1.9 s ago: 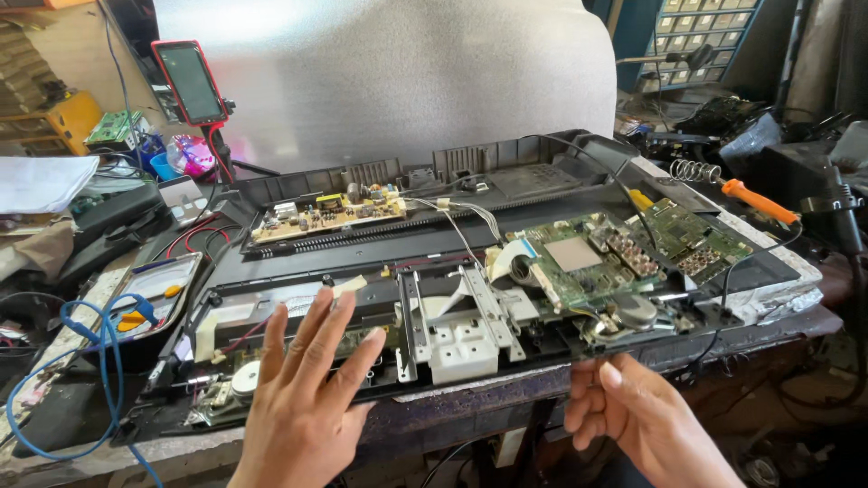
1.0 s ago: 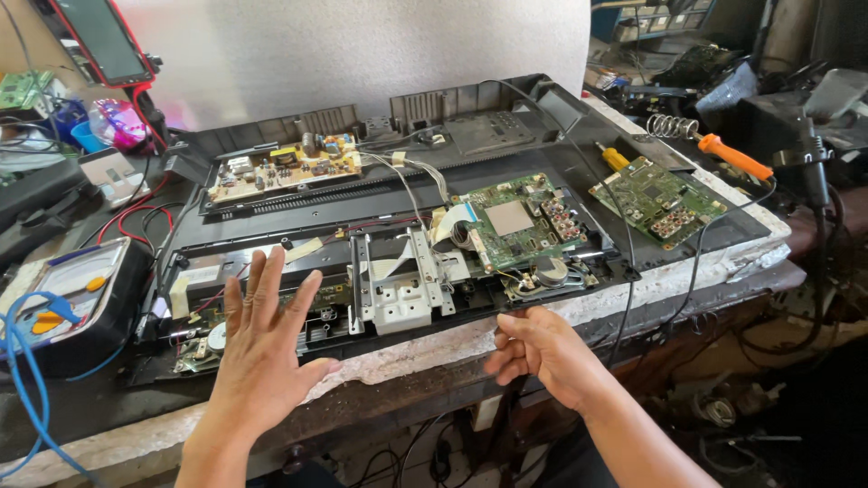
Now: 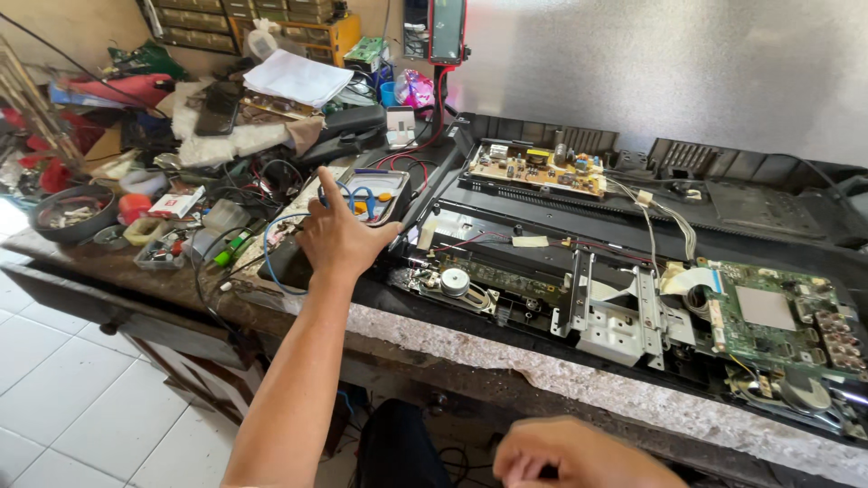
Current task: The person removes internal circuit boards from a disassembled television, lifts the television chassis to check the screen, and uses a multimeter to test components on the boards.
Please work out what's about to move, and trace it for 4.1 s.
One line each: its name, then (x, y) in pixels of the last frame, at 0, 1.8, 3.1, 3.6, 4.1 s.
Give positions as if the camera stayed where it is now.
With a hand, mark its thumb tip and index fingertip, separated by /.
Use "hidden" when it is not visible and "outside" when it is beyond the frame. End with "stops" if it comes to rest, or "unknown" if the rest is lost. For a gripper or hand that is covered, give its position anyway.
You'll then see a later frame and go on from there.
analog multimeter with orange dial: (370, 199) (867, 182) (626, 222) stops
red test probe with blue lead: hidden (342, 264) hidden (553, 355) (593, 379)
black test probe with blue lead: hidden hidden hidden (638, 382) (770, 411)
left hand: (397, 229)/(313, 170) (247, 287)/(260, 310) (590, 347)/(577, 225) (587, 403)/(587, 359) (580, 370)/(573, 386)
right hand: (508, 487)/(501, 461) outside (549, 355)/(560, 353) (613, 372)/(605, 341) (750, 385)/(735, 357)

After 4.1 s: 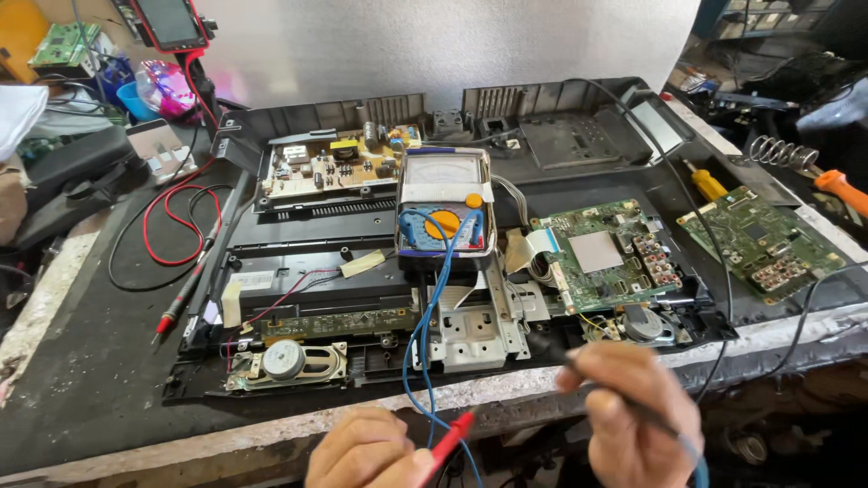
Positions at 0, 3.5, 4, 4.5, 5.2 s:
green main board with square heatsink: (609, 255) (609, 255) (609, 255) (612, 255) (648, 264)
red test probe with blue lead: (449, 442) outside (808, 340) (694, 256) (815, 289)
black test probe with blue lead: (617, 390) (512, 339) stops
left hand: (432, 439)/(431, 462) (713, 481)/outside (706, 411)/(670, 347) (625, 351)/(584, 292) (622, 381)/(585, 317)
right hand: (593, 402)/(574, 363) outside/(672, 458) (775, 299)/(753, 279) (668, 254)/(678, 234) (744, 281)/(773, 241)

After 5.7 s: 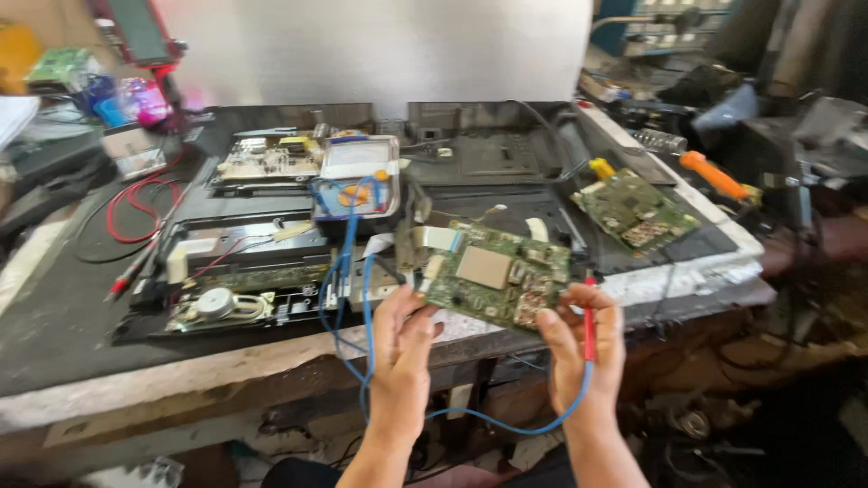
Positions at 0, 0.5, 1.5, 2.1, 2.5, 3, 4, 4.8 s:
green main board with square heatsink: (496, 277) (506, 264) (505, 206) (507, 237) (506, 239) (506, 239) (503, 246) (507, 247)
red test probe with blue lead: (590, 325) (606, 305) (605, 220) (595, 259) (609, 266) (599, 273) (595, 279) (595, 288)
left hand: (426, 326)/(413, 289) (434, 313)/(429, 295) (470, 256)/(452, 269) (462, 277)/(441, 290) (456, 283)/(459, 269) (461, 277)/(459, 265) (463, 290)/(457, 280) (467, 291)/(436, 301)
right hand: (546, 316)/(575, 294) (557, 302)/(589, 278) (571, 200)/(573, 185) (567, 244)/(573, 224) (584, 245)/(580, 231) (551, 270)/(578, 232) (546, 279)/(570, 241) (553, 286)/(575, 246)

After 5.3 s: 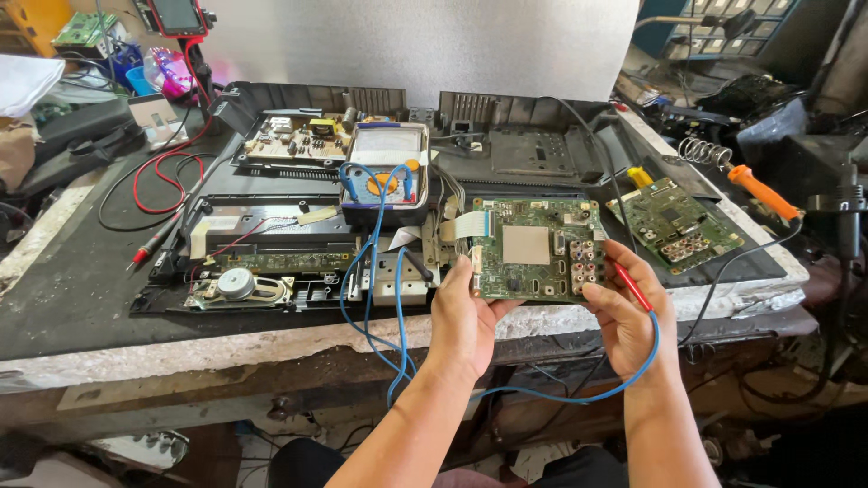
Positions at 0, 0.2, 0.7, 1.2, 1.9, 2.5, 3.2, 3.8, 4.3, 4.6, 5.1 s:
green main board with square heatsink: (537, 248) (537, 246) (535, 244) (530, 263) (526, 261) (526, 260) (526, 261) (526, 260) stops
red test probe with blue lead: (631, 286) (628, 273) (621, 278) (610, 314) (615, 307) (585, 316) (572, 321) (564, 310) (554, 301) stops
left hand: (464, 258)/(486, 256) (466, 256)/(485, 254) (466, 254)/(484, 255) (490, 294)/(452, 267) (485, 295)/(465, 270) (490, 294)/(470, 262) (489, 295)/(473, 263) (488, 298)/(469, 268) (494, 292)/(476, 260) (497, 293)/(484, 262) (494, 291)/(475, 258)
right hand: (587, 285)/(609, 246) (589, 280)/(605, 238) (579, 285)/(604, 239) (569, 321)/(600, 275) (588, 294)/(589, 273) (554, 305)/(560, 293) (542, 307)/(547, 304) (536, 299)/(540, 296) (525, 291)/(526, 285) stops

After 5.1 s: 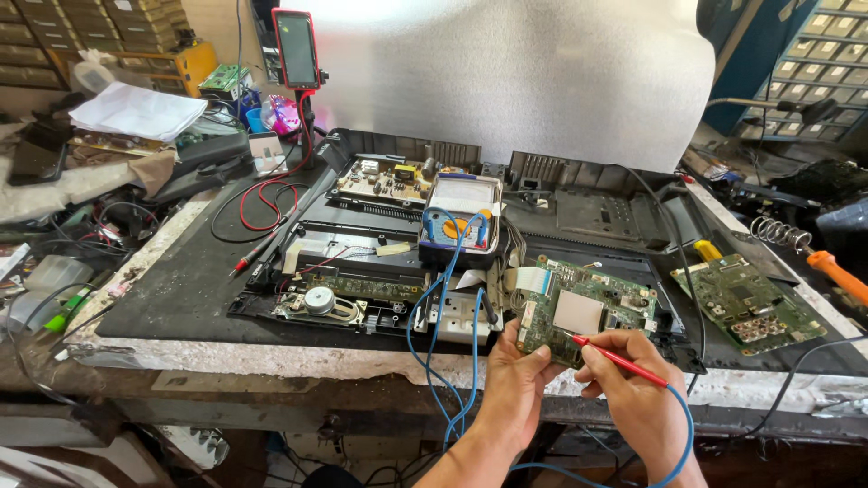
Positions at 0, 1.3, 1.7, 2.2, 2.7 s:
green main board with square heatsink: (589, 314) (600, 312) (600, 309) (592, 282) (599, 273)
red test probe with blue lead: (621, 362) (693, 351) (692, 349) (708, 310) (724, 291)
left hand: (555, 347)/(537, 312) (549, 357)/(519, 321) outside (482, 454)/(485, 453) (460, 456)/(466, 463)
right hand: (591, 351)/(590, 349) (648, 340)/(660, 314) (652, 340)/(664, 316) (657, 284)/(652, 280) (666, 264)/(660, 262)

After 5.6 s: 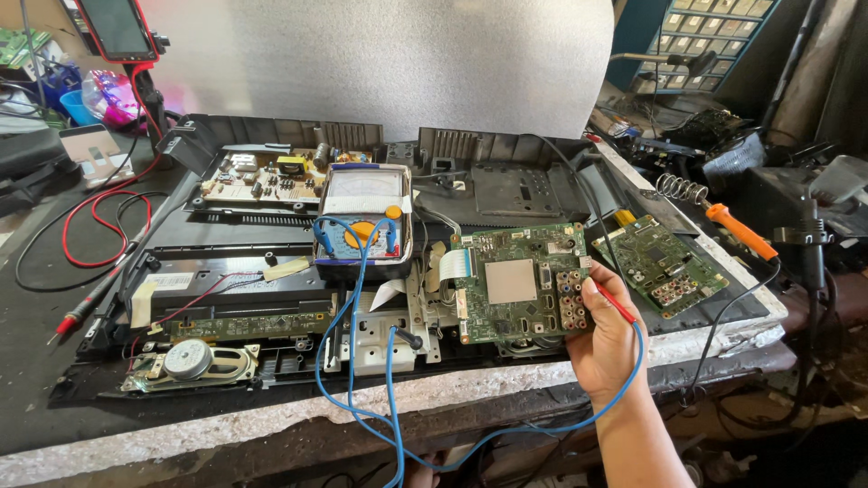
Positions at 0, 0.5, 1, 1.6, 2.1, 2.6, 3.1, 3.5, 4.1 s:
green main board with square heatsink: (523, 283) (524, 282) (519, 283) (525, 287) (527, 286) (545, 283) (561, 307) (586, 254) (546, 299)
red test probe with blue lead: (614, 302) (617, 303) (609, 305) (605, 306) (607, 306) (640, 306) (664, 344) (686, 328) (644, 345)
black power cord with plug: hidden hidden hidden (387, 374) (415, 402) (410, 413) outside outside hidden
right hand: (587, 284)/(584, 264) (592, 283)/(588, 265) (585, 288)/(585, 267) (589, 291)/(586, 271) (586, 291)/(585, 271) (618, 283)/(614, 265) (629, 325)/(639, 307) (646, 296)/(650, 293) (612, 328)/(619, 310)

